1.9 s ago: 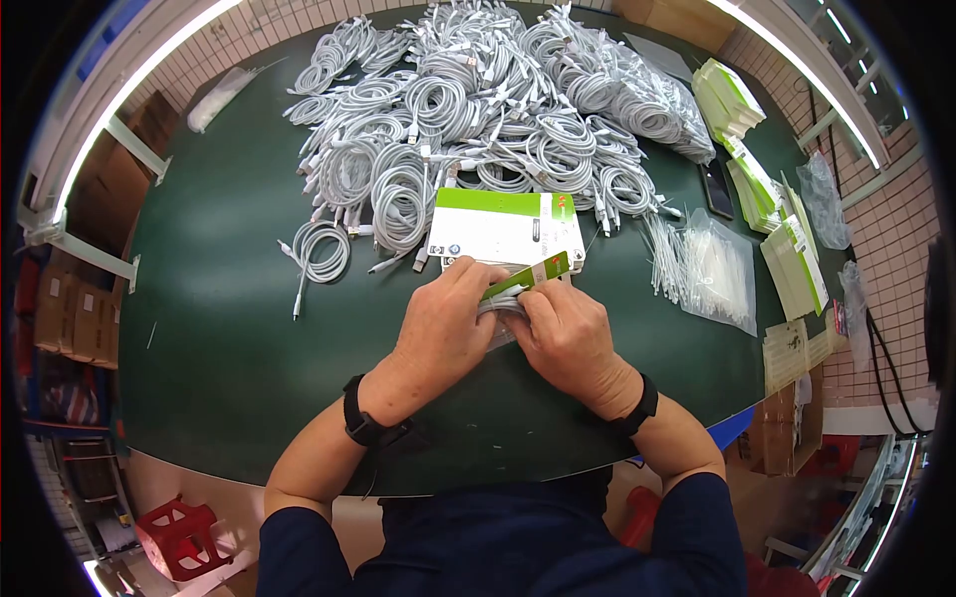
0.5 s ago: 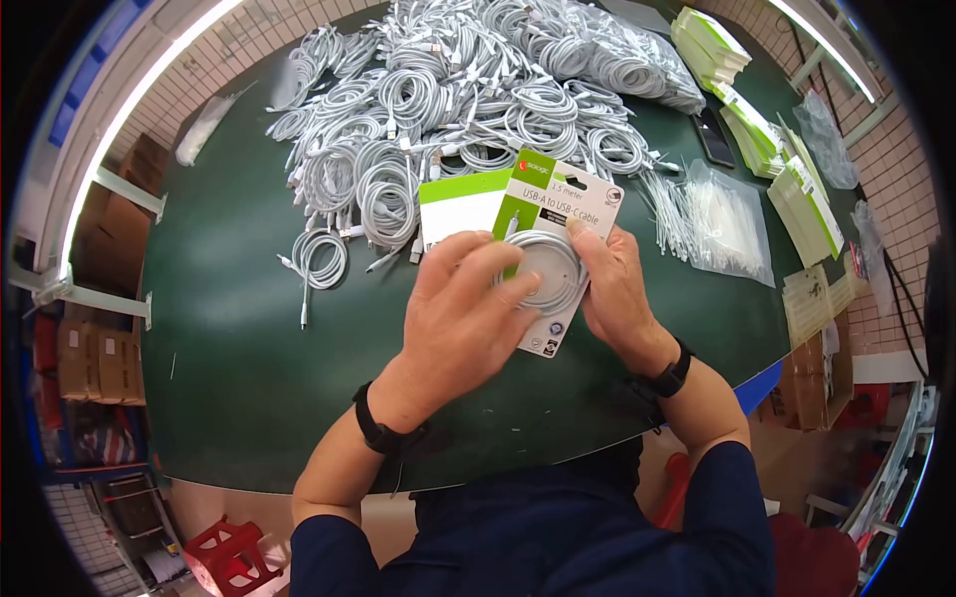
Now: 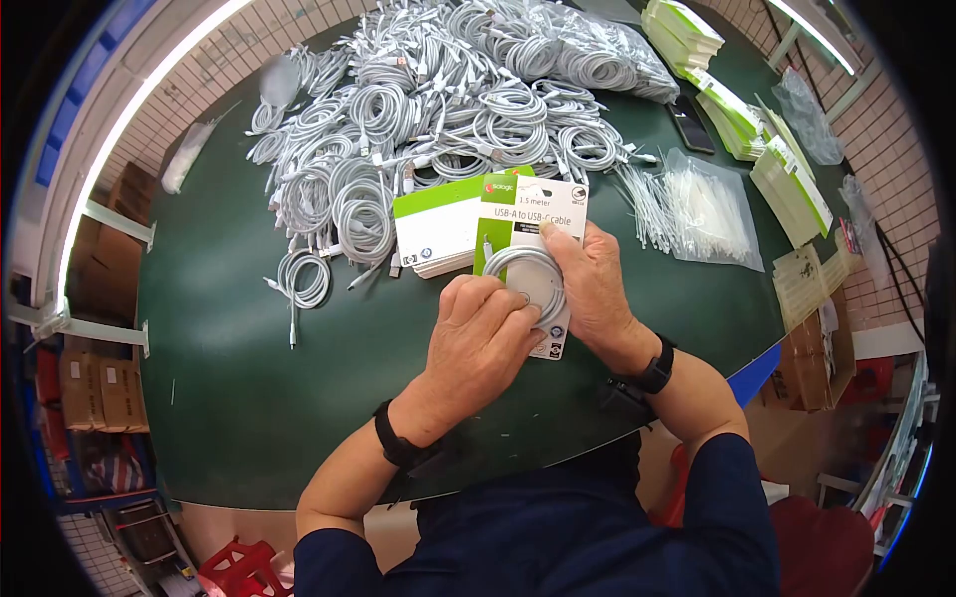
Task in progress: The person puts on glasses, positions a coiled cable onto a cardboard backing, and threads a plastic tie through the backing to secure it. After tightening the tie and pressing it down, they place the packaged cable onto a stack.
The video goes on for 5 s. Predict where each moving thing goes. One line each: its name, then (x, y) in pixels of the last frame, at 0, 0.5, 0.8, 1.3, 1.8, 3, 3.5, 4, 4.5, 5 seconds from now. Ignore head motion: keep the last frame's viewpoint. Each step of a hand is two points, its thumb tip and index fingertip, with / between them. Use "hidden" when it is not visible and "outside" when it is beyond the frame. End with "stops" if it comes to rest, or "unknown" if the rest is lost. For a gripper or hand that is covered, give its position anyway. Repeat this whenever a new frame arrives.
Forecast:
green and white cardboard backing: (529, 266) (519, 266) (519, 268) (505, 265) (519, 265) (512, 277) (513, 264) (537, 325) stops
coiled white USB cable: (526, 285) (513, 290) (515, 295) (501, 295) (513, 294) (508, 303) (505, 293) (513, 332) (520, 341) (523, 338)
left hand: (533, 339)/(538, 311) (489, 282)/(460, 234) (487, 285)/(483, 259) (488, 288)/(470, 261) (501, 302)/(481, 263) (463, 274)/(470, 253) (485, 294)/(478, 253) (493, 343)/(490, 315) (499, 345)/(488, 336) (499, 342)/(493, 338)
right hand: (546, 223)/(522, 217) (537, 230)/(515, 220) (545, 233)/(519, 229) (511, 258)/(502, 237) (519, 251)/(515, 221) (509, 261)/(506, 230) (518, 262)/(520, 223) (531, 289)/(524, 303) (515, 317)/(518, 319) (509, 313)/(513, 313)

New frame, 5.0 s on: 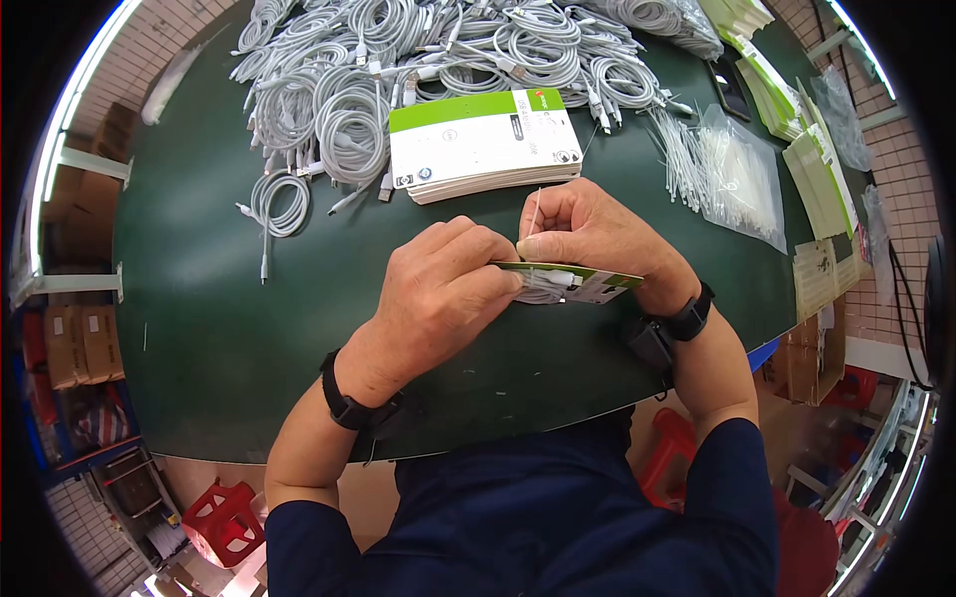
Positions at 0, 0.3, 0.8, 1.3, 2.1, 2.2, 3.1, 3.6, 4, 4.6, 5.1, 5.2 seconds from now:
green and white cardboard backing: (562, 281) (560, 281) (558, 282) (547, 274) (533, 277) (533, 278) (533, 279) (539, 267) (496, 184) stops
coiled white USB cable: (539, 287) (538, 288) (541, 288) (546, 285) (548, 299) (549, 300) (552, 306) (556, 292) (485, 212) (488, 214) stops
left hand: (508, 288)/(503, 284) (508, 289)/(513, 278) (507, 287)/(508, 280) (501, 290)/(507, 282) (502, 294)/(505, 289) (501, 294)/(506, 290) (505, 300)/(505, 298) (505, 287)/(525, 277) (449, 217)/(433, 158) (450, 211)/(443, 176) (422, 186)/(422, 179) (424, 182)/(433, 180)
right hand: (523, 253)/(526, 254) (526, 252)/(526, 253) (521, 258)/(528, 260) (513, 241)/(523, 248) (512, 255)/(522, 260) (512, 255)/(522, 261) (515, 243)/(530, 251) (522, 230)/(537, 230) (612, 121)/(572, 136) (510, 222)/(500, 188) (514, 211)/(500, 185) (518, 208)/(503, 184)

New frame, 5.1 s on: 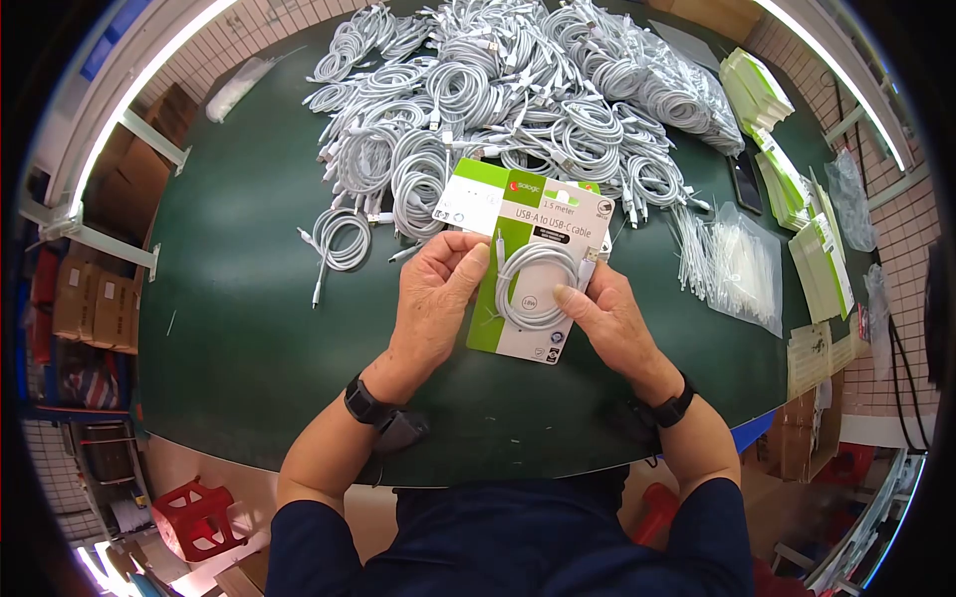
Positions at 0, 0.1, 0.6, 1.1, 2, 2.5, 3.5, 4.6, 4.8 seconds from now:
green and white cardboard backing: (536, 267) (539, 267) (533, 274) (526, 284) (536, 307) (555, 314) (585, 293) (590, 282) (598, 273)
coiled white USB cable: (536, 287) (539, 286) (533, 296) (525, 304) (536, 329) (553, 336) (579, 310) (584, 300) (592, 291)
left hand: (485, 257)/(484, 250) (489, 254)/(493, 253) (493, 263)/(491, 267) (495, 266)/(486, 243) (545, 315)/(549, 285) (560, 323)/(566, 300) (569, 351)/(590, 333) (574, 346)/(572, 317) (554, 312)/(528, 251)
right hand: (555, 289)/(544, 265) (557, 287)/(546, 265) (550, 299)/(539, 271) (531, 330)/(530, 283) (562, 278)/(529, 272) (573, 269)/(553, 256) (610, 245)/(598, 233) (623, 237)/(613, 221) (645, 233)/(631, 210)

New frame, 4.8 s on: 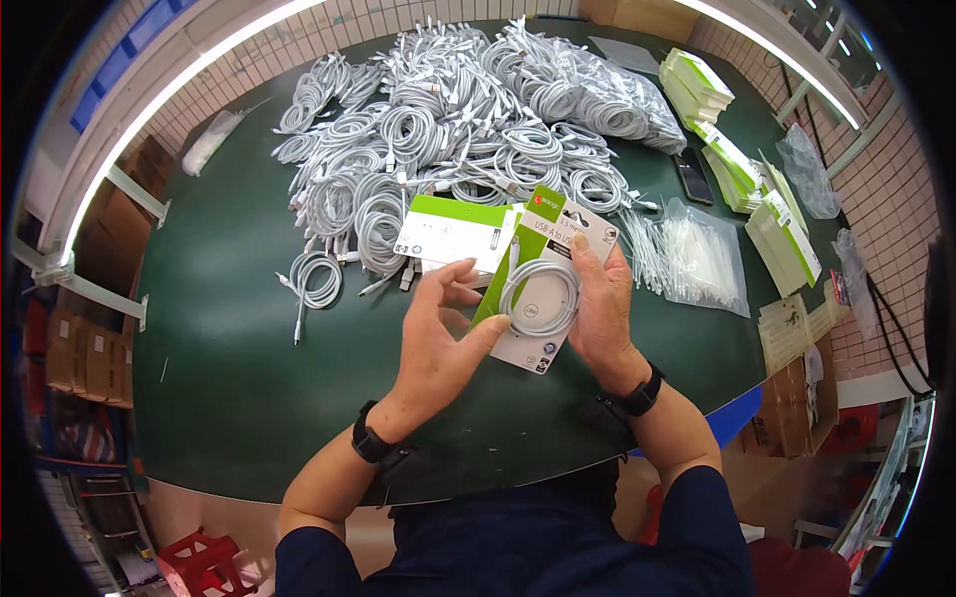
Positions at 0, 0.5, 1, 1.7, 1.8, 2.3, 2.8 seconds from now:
green and white cardboard backing: (542, 281) (488, 263) (480, 264) (496, 287) (498, 306) (506, 374) (493, 344)
coiled white USB cable: (539, 298) (488, 278) hidden hidden hidden hidden hidden
left hand: (504, 320)/(474, 269) (471, 303)/(450, 274) (476, 334)/(493, 315) (438, 309)/(422, 268) (443, 316)/(429, 266) (498, 416)/(540, 368) (513, 418)/(491, 350)
right hand: (580, 237)/(567, 219) (529, 263)/(517, 250) (540, 294)/(488, 274) (516, 284)/(495, 279) (518, 284)/(491, 284) (496, 323)/(480, 345) (509, 302)/(477, 312)

